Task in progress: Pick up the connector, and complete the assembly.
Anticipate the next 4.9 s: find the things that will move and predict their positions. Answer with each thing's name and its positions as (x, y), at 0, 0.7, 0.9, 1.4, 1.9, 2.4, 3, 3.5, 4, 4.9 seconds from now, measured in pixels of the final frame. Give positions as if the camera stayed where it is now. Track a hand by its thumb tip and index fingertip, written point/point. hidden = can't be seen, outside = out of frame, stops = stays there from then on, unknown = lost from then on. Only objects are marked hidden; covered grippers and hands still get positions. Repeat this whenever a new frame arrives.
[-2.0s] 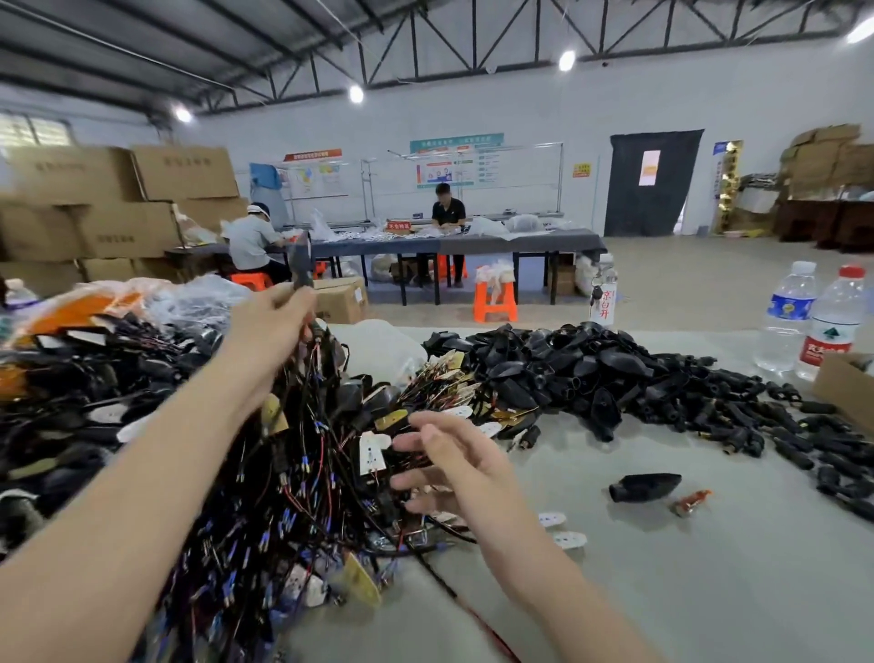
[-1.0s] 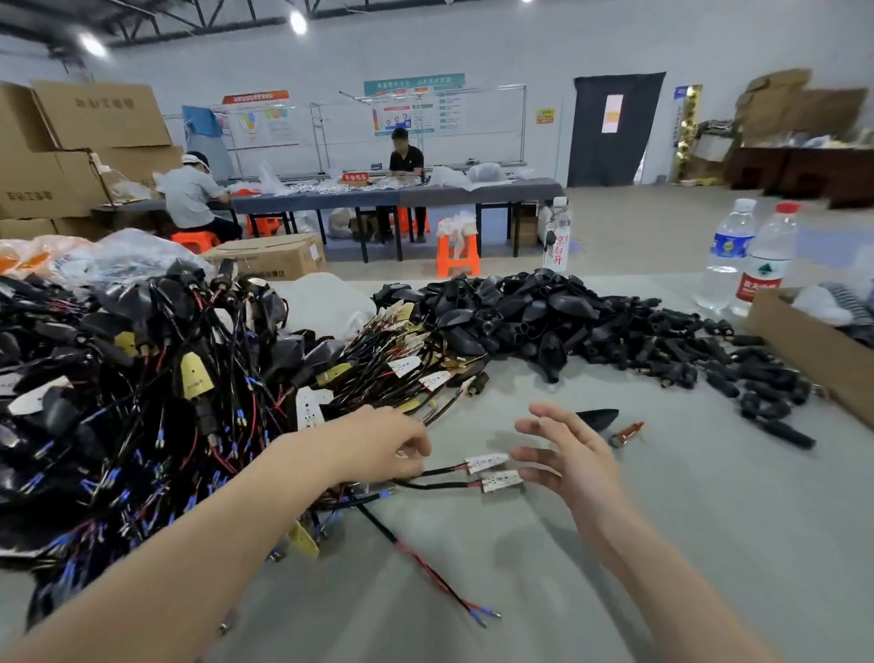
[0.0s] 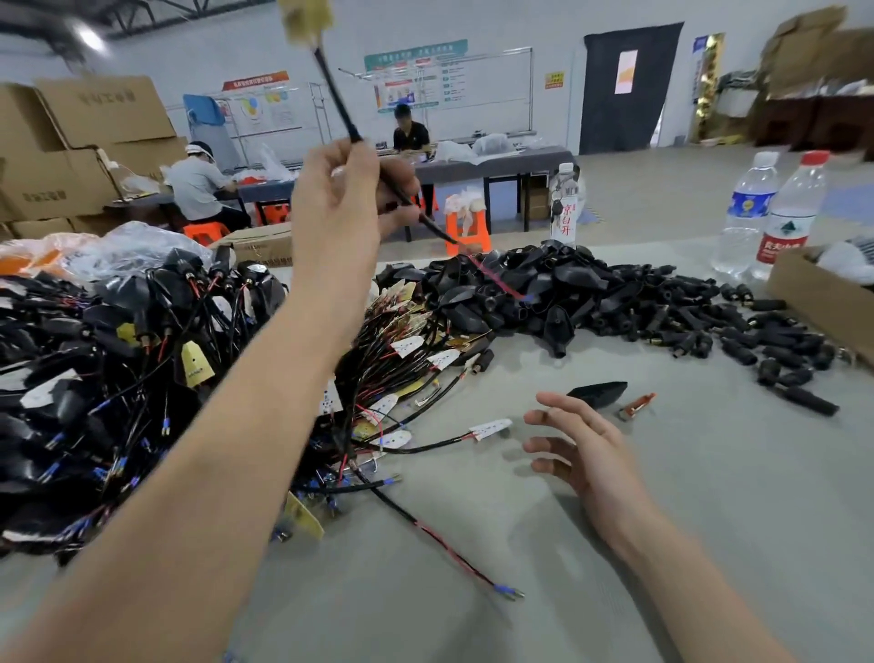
black cable with LED board: (371, 161) (508, 400) (496, 398) (472, 399) (457, 395) (445, 388) (464, 379) (462, 370) (470, 373) (459, 372)
black plastic lamp housing: (598, 394) (598, 394) (598, 394) (585, 393) (568, 386) (568, 386) (568, 386) (568, 386) (553, 397) (535, 401)
left hand: (362, 148)/(376, 152) (459, 387)/(467, 392) (510, 400)/(514, 403) (512, 405)/(516, 402) (491, 402)/(499, 399) (470, 394)/(477, 391) (487, 390)/(496, 393) (478, 385)/(489, 391) (485, 385)/(499, 401) (466, 375)/(479, 384)
right hand: (547, 413)/(533, 399) (588, 391)/(560, 394) (574, 393)/(545, 398) (559, 425)/(573, 388) (596, 435)/(588, 424) (639, 434)/(626, 407) (582, 423)/(575, 423) (573, 419)/(589, 415) (583, 421)/(583, 411) (574, 422)/(568, 398)

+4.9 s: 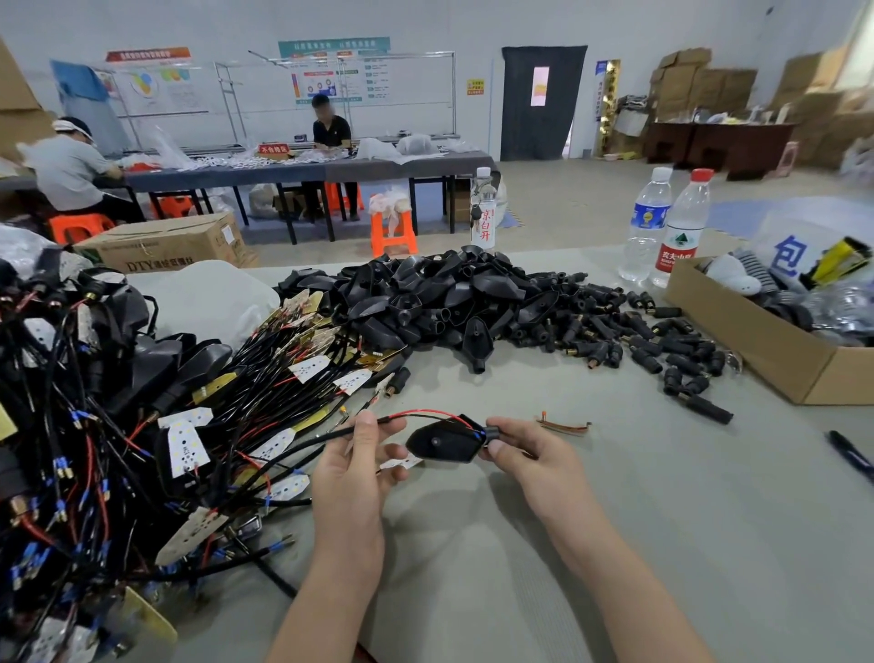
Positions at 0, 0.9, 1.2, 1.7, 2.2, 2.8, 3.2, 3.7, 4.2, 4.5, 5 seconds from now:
black cable with LED board: (335, 435) (347, 436) (358, 434) (370, 435) (396, 439) (400, 425) (405, 431) (420, 435) (425, 438) (423, 437) (492, 440)
black plastic lamp housing: (447, 440) (456, 418) (451, 425) (459, 430) (448, 437) (454, 423) (458, 424) (466, 424) (469, 422) (466, 425) (450, 450)
left hand: (368, 409)/(387, 417) (380, 415)/(400, 427) (388, 419)/(401, 429) (402, 422)/(412, 428) (403, 418)/(426, 436) (374, 416)/(392, 436) (376, 418)/(397, 455) (388, 419)/(403, 457) (396, 424)/(399, 457) (393, 424)/(396, 452) (444, 436)/(447, 446)
right hand: (493, 451)/(486, 424) (491, 448)/(492, 420) (487, 442)/(490, 416) (507, 422)/(515, 406) (492, 422)/(479, 420) (503, 417)/(493, 415) (507, 417)/(499, 412) (514, 416)/(507, 411) (514, 414)/(506, 404) (512, 416)/(498, 408) (490, 426)/(473, 428)

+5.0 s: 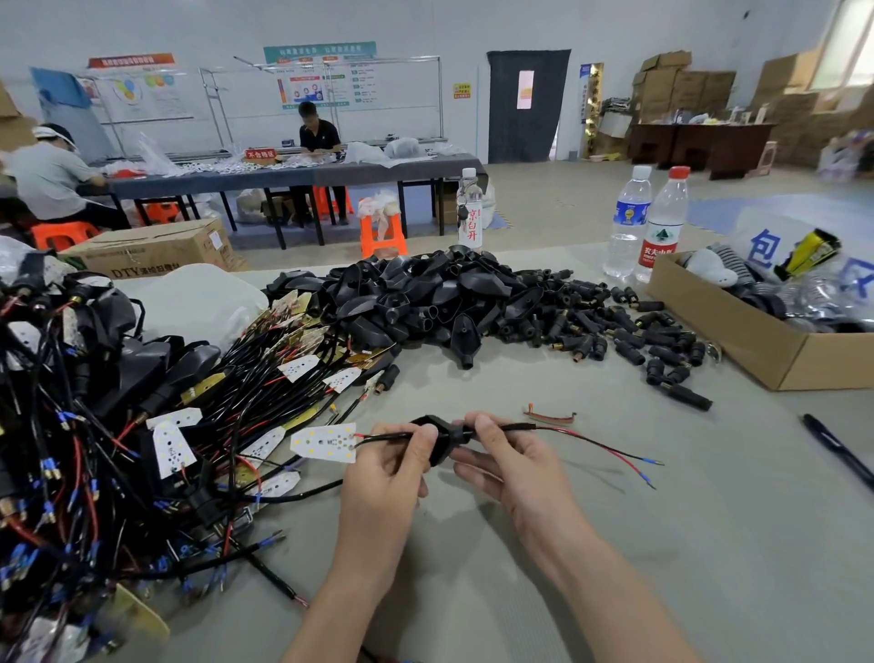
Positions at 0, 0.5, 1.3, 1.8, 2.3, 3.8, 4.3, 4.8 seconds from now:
black cable with LED board: (478, 431) (523, 418) (548, 428) (549, 433) (556, 434) (399, 472) (398, 481) (397, 487)
black plastic lamp housing: (436, 437) (458, 425) (432, 431) (407, 440) (413, 441) (326, 466) (312, 474) (312, 477)
black cylindrical connector: (687, 396) (687, 396) (687, 396) (687, 396) (687, 396) (687, 396) (685, 390) (563, 413)
left hand: (431, 428)/(435, 437) (384, 421)/(397, 431) (393, 426)/(403, 432) (390, 430)/(384, 422) (399, 432)/(402, 423) (444, 454)/(451, 445) (448, 457)/(446, 456) (453, 457)/(434, 486)
right hand: (476, 418)/(460, 420) (523, 404)/(502, 406) (485, 417)/(478, 408) (462, 421)/(455, 415) (465, 421)/(455, 417) (465, 481)/(444, 443) (706, 404)/(690, 347) (559, 414)/(554, 396)

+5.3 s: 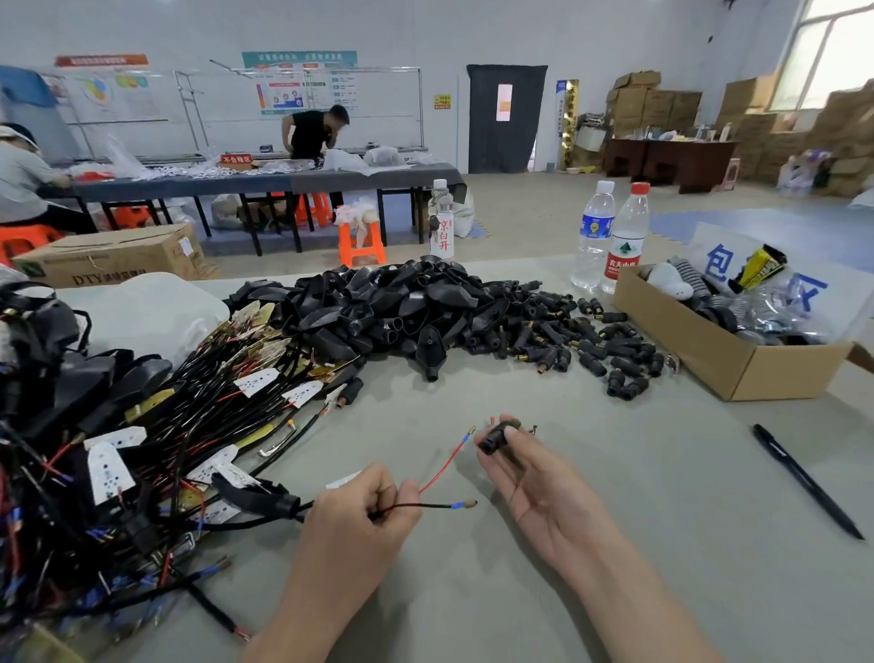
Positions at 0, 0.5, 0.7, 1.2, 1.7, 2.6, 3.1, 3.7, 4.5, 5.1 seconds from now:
black cable with LED board: (341, 511) (346, 517) (346, 517) (343, 512) (345, 507) (364, 514) (385, 505) (400, 506) stops
black plastic lamp housing: (259, 499) (258, 499) (258, 498) (255, 499) (255, 497) (258, 496) (270, 493) (281, 485) (272, 488) (274, 488)
black cylindrical connector: (498, 437) (501, 433) (497, 432) (491, 435) (446, 460) (461, 460) (465, 454) (457, 456) stops
left hand: (417, 488)/(371, 517) (420, 499)/(376, 526) (417, 498)/(375, 523) (413, 490)/(372, 518) (418, 479)/(378, 512) (449, 505)/(449, 490) (393, 465)/(404, 492) (369, 439)/(388, 456) (390, 464)/(406, 474) (396, 460)/(417, 473)
right hand: (502, 433)/(490, 418) (504, 432)/(499, 415) (500, 432)/(496, 416) (498, 433)/(493, 411) (467, 444)/(444, 438) (481, 441)/(459, 437) (484, 442)/(464, 436) (475, 445)/(460, 440) (478, 442)/(462, 439) (481, 440)/(461, 434)

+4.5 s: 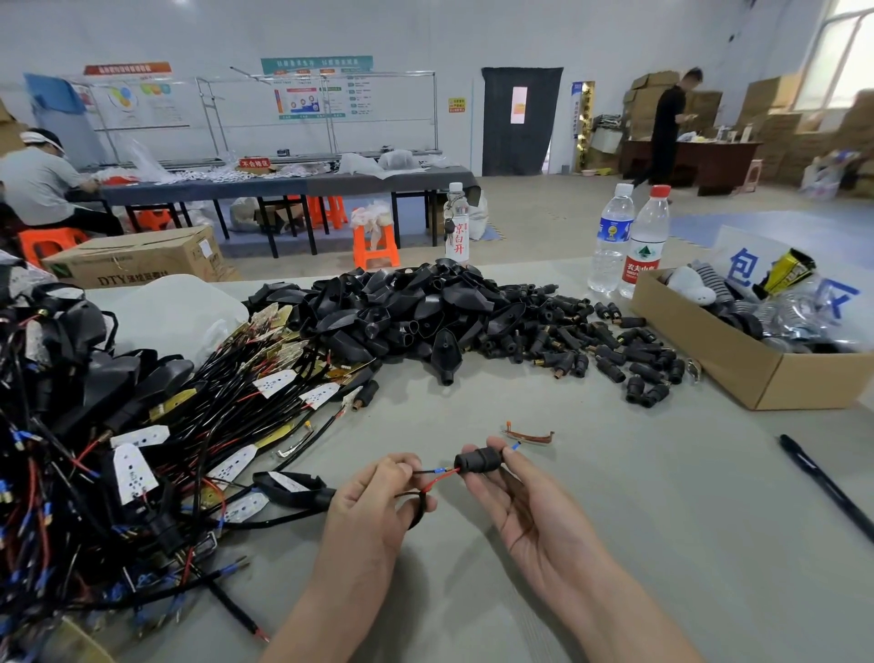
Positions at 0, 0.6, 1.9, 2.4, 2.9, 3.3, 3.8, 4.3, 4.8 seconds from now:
black cable with LED board: (419, 511) (418, 514) (391, 516) (387, 516) (394, 515) (399, 511) (401, 494) (410, 495) (415, 496)
black plastic lamp housing: (292, 489) (294, 490) (283, 491) (277, 491) (271, 492) (280, 492) stops
left hand: (407, 468)/(424, 478) (414, 464)/(434, 477) (441, 476)/(440, 485) (438, 477)/(441, 476) (434, 493)/(439, 490) (439, 503)/(443, 494) (435, 492)/(436, 480) (442, 493)/(443, 488) (442, 490)/(447, 491)
right hand: (496, 448)/(479, 444) (498, 445)/(478, 439) (490, 453)/(471, 445) (490, 446)/(464, 449) (501, 441)/(482, 429) (501, 441)/(491, 427) (501, 448)/(485, 437) (501, 445)/(492, 440) (503, 445)/(496, 455)

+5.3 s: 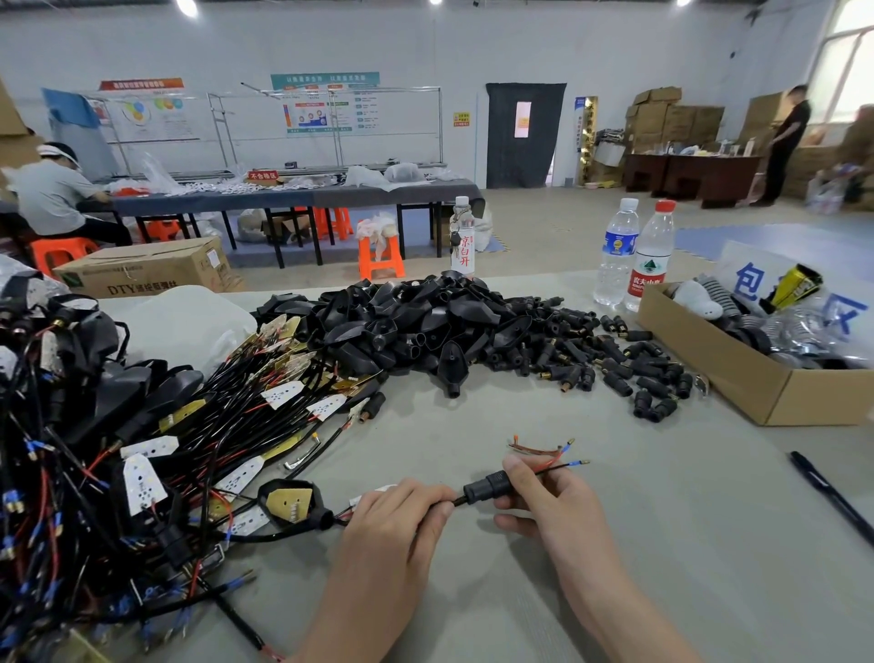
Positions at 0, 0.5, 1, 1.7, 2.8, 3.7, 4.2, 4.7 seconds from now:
black cable with LED board: (426, 509) (425, 496) (435, 496) (464, 485) (498, 475) (518, 472) (527, 467) (531, 465)
black plastic lamp housing: (292, 504) (296, 502) (312, 501) (333, 504) (407, 536) (407, 521) (409, 526) (408, 518)
black cylindrical connector: (488, 488) (488, 478) (474, 483) (466, 485) (471, 495) (449, 498) (451, 495) (463, 484)
left hand: (447, 503)/(455, 503) (445, 501)/(444, 492) (439, 501)/(440, 498) (438, 500)/(437, 493) (452, 523)/(451, 493) (437, 516)/(438, 507) (441, 527)/(438, 504) (438, 511)/(435, 494)
right hand: (507, 460)/(501, 468) (508, 455)/(504, 458) (498, 467)/(488, 466) (495, 465)/(479, 467) (491, 463)/(476, 474) (612, 432)/(586, 440) (495, 472)/(493, 469) (509, 458)/(499, 460)

